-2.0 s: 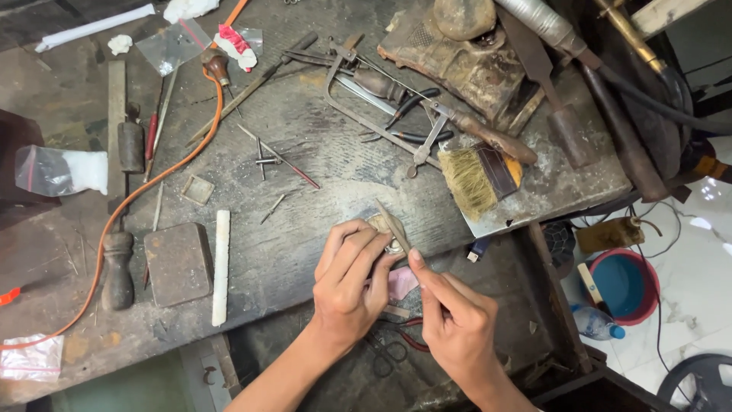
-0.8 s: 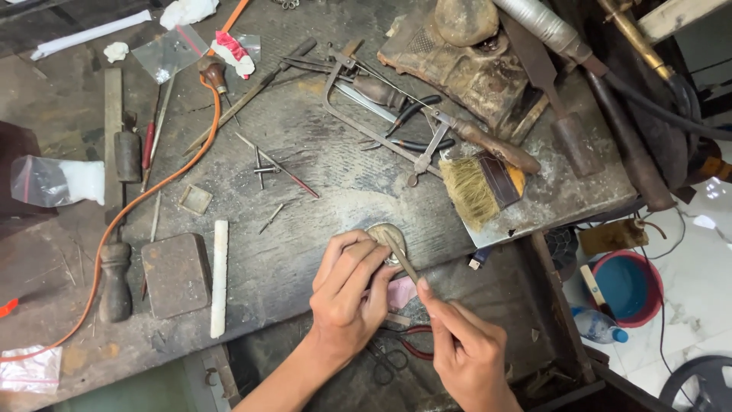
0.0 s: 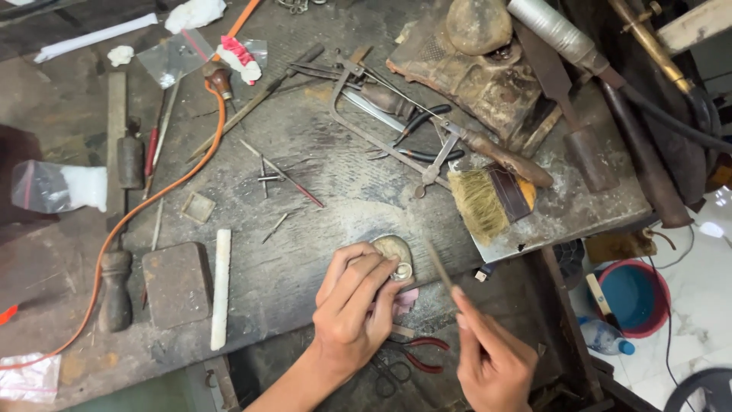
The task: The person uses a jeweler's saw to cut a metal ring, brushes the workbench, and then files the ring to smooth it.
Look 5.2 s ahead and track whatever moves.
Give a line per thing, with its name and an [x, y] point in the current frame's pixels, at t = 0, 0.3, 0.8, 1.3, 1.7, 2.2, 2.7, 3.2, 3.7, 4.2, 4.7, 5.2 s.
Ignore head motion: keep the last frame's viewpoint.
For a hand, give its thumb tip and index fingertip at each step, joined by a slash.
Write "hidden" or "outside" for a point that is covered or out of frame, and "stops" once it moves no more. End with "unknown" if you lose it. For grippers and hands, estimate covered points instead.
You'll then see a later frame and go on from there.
slim metal hand file: [444, 275] [420, 277] [416, 274] [416, 282] [412, 276] [403, 256] [411, 279] [415, 284] [405, 259] [402, 265] [415, 283] [404, 259]
right hand: [462, 316]/[459, 295] [444, 321]/[435, 298] [440, 313]/[429, 294] [441, 321]/[430, 304] [439, 312]/[424, 295] [432, 294]/[416, 272] [435, 319]/[424, 297] [437, 323]/[429, 302] [431, 294]/[415, 276] [426, 302]/[417, 281] [436, 320]/[426, 305] [428, 297]/[418, 276]

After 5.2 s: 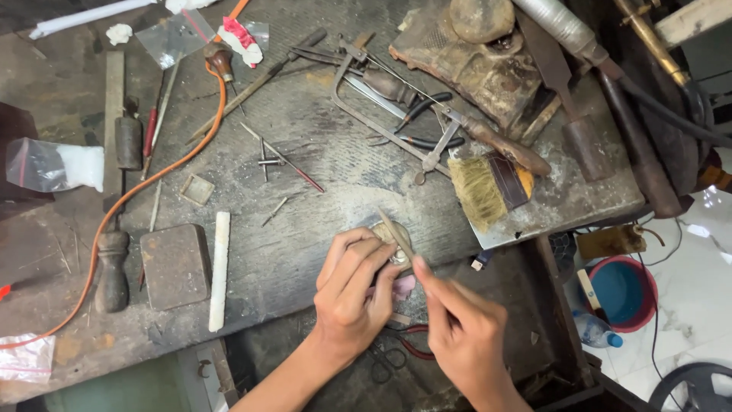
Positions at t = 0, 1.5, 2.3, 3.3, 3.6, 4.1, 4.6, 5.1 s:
slim metal hand file: [404, 245] [410, 257] [401, 243] [409, 256] [404, 250] [403, 245] [448, 246] [433, 263]
left hand: [397, 255]/[391, 249] [395, 254]/[390, 250] [396, 253]/[391, 251] [396, 257]/[390, 252] [396, 256]/[390, 252] [393, 254]/[390, 251] [399, 256]/[406, 239] [406, 253]/[427, 250]
right hand: [426, 282]/[417, 261] [430, 294]/[420, 272] [426, 280]/[413, 259] [429, 291]/[419, 267] [424, 288]/[417, 264] [425, 286]/[415, 264] [464, 288]/[465, 256] [460, 292]/[453, 268]

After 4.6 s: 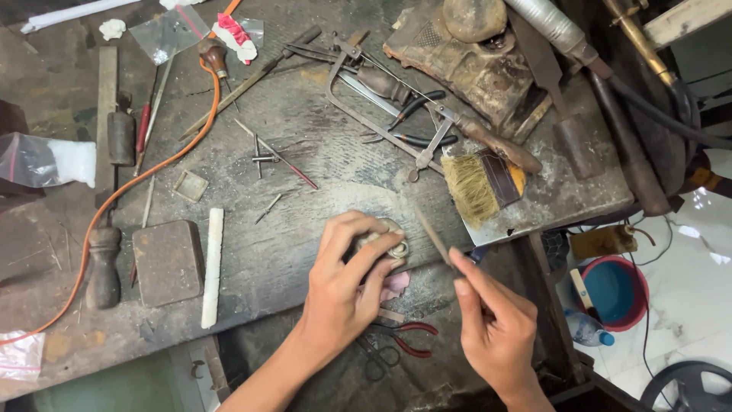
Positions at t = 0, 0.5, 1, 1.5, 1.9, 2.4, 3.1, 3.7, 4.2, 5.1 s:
slim metal hand file: [440, 244] [426, 260] [417, 252] [406, 246] [400, 243] [391, 238] [401, 245] [405, 247] [422, 259] [409, 247]
left hand: [392, 253]/[398, 236] [398, 250]/[419, 247] [400, 254]/[415, 237] [403, 254]/[412, 236] [401, 253]/[409, 239] stops
right hand: [457, 285]/[457, 253] [452, 289]/[445, 266] [448, 277]/[435, 260] [443, 271]/[424, 250] [436, 268]/[422, 250] [436, 267]/[418, 247] [438, 271]/[422, 251] [443, 276]/[427, 251] [459, 285]/[443, 262] [441, 273]/[429, 253]

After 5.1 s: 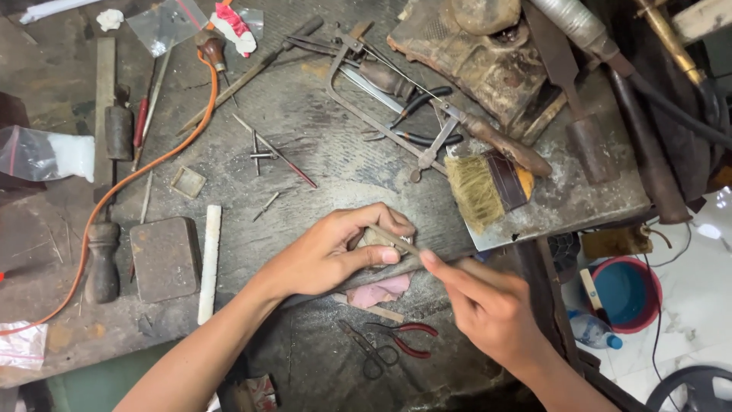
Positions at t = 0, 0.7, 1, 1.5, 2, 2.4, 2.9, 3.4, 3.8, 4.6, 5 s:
slim metal hand file: [407, 246] [422, 260] [407, 247] [420, 256] [397, 232] [395, 231] [393, 232] [413, 250] [421, 257] [410, 248] [415, 246]
right hand: [440, 272]/[427, 253] [453, 289]/[438, 268] [440, 281]/[427, 257] [448, 283]/[437, 263] [436, 259]/[416, 238] [429, 259]/[412, 236] [429, 263]/[416, 239] [443, 287]/[435, 262] [448, 288]/[438, 265] [441, 282]/[430, 258] [447, 278]/[434, 254]

